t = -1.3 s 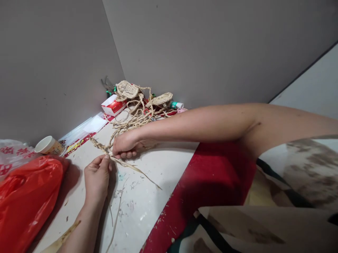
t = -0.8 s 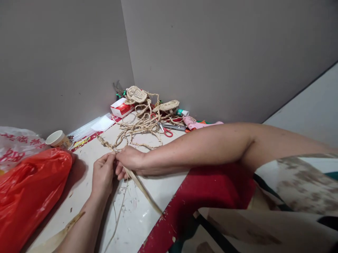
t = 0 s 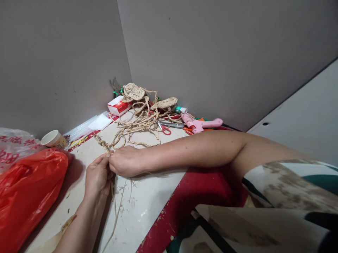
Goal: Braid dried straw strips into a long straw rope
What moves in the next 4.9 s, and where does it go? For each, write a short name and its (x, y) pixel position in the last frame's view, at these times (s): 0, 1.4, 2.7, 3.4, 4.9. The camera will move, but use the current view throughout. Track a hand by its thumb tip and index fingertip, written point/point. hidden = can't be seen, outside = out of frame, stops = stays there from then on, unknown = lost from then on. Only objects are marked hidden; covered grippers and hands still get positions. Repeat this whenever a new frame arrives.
left hand: (114, 155)/(112, 156) (112, 159)/(112, 166) (117, 156)/(115, 159) (118, 154)/(114, 161) (120, 155)/(117, 159)
right hand: (111, 166)/(113, 165) (112, 156)/(115, 161) (116, 156)/(123, 160) (122, 149)/(122, 154) (113, 156)/(124, 155)

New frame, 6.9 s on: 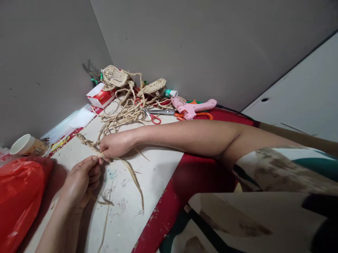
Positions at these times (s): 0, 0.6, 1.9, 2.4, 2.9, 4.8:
left hand: (102, 157)/(102, 165) (100, 159)/(93, 172) (105, 161)/(104, 164) (111, 167)/(110, 168) (109, 171)/(103, 186) (53, 216)/(37, 243)
right hand: (108, 158)/(109, 162) (105, 164)/(107, 167) (101, 158)/(109, 158) (100, 162)/(109, 159) (101, 160)/(102, 163) (100, 160)/(105, 158)

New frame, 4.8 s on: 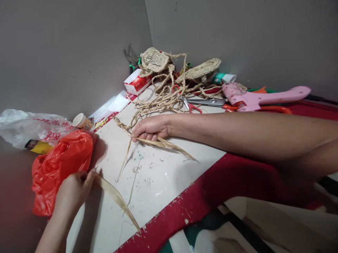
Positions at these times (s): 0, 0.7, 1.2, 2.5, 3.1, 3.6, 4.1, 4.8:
flat dried straw strip: (116, 197) (111, 175) (147, 177) (159, 174) (156, 165) (112, 167) (102, 176) (84, 193)
left hand: (98, 172)/(89, 184) (124, 147)/(120, 141) (132, 144)/(126, 139) (136, 145)/(131, 146) (127, 144)/(122, 143) unknown

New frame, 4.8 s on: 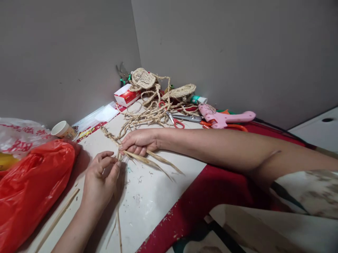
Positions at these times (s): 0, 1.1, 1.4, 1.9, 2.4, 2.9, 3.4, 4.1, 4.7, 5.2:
left hand: (120, 163)/(120, 166) (124, 154)/(120, 160) (126, 155)/(118, 154) (116, 152)/(113, 152) (126, 159)/(120, 157) (120, 159)/(117, 161) (131, 166)/(129, 169) (121, 172)/(121, 177) (124, 156)/(120, 160) (127, 159)/(122, 161)

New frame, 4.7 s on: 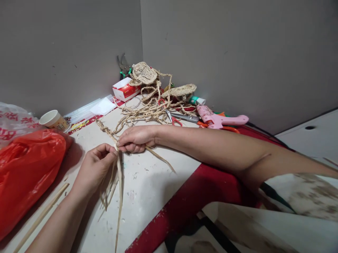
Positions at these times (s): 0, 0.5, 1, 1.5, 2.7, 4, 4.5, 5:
left hand: (119, 151)/(115, 155) (122, 154)/(117, 156) (118, 150)/(115, 153) (123, 155)/(120, 169) (118, 150)/(118, 157) (119, 148)/(112, 159) (122, 151)/(118, 157) (121, 150)/(119, 155)
right hand: (118, 148)/(124, 149) (118, 150)/(124, 152) (119, 150)/(124, 152) (118, 150)/(127, 148) (119, 153)/(124, 154) (121, 159)/(125, 164) (113, 137)/(125, 142) (111, 144)/(121, 152)

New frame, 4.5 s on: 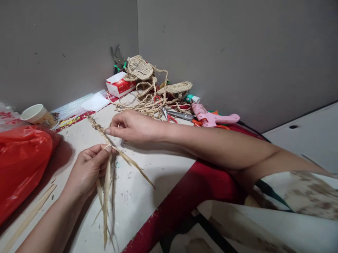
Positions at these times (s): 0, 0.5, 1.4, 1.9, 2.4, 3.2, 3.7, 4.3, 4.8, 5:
left hand: (115, 150)/(112, 156) (114, 149)/(112, 154) (117, 154)/(117, 166) (108, 153)/(106, 149) (113, 150)/(111, 159) (114, 150)/(110, 163) (116, 152)/(108, 166) (117, 153)/(114, 160) (114, 165)/(109, 172) (120, 170)/(115, 171)
right hand: (106, 136)/(118, 141) (104, 143)/(115, 151) (111, 154)/(121, 153) (108, 154)/(113, 156) (111, 154)/(112, 158) (117, 150)/(123, 154) (119, 170)/(124, 173) (103, 155)/(121, 160) (110, 156)/(115, 162) (108, 155)/(120, 155)

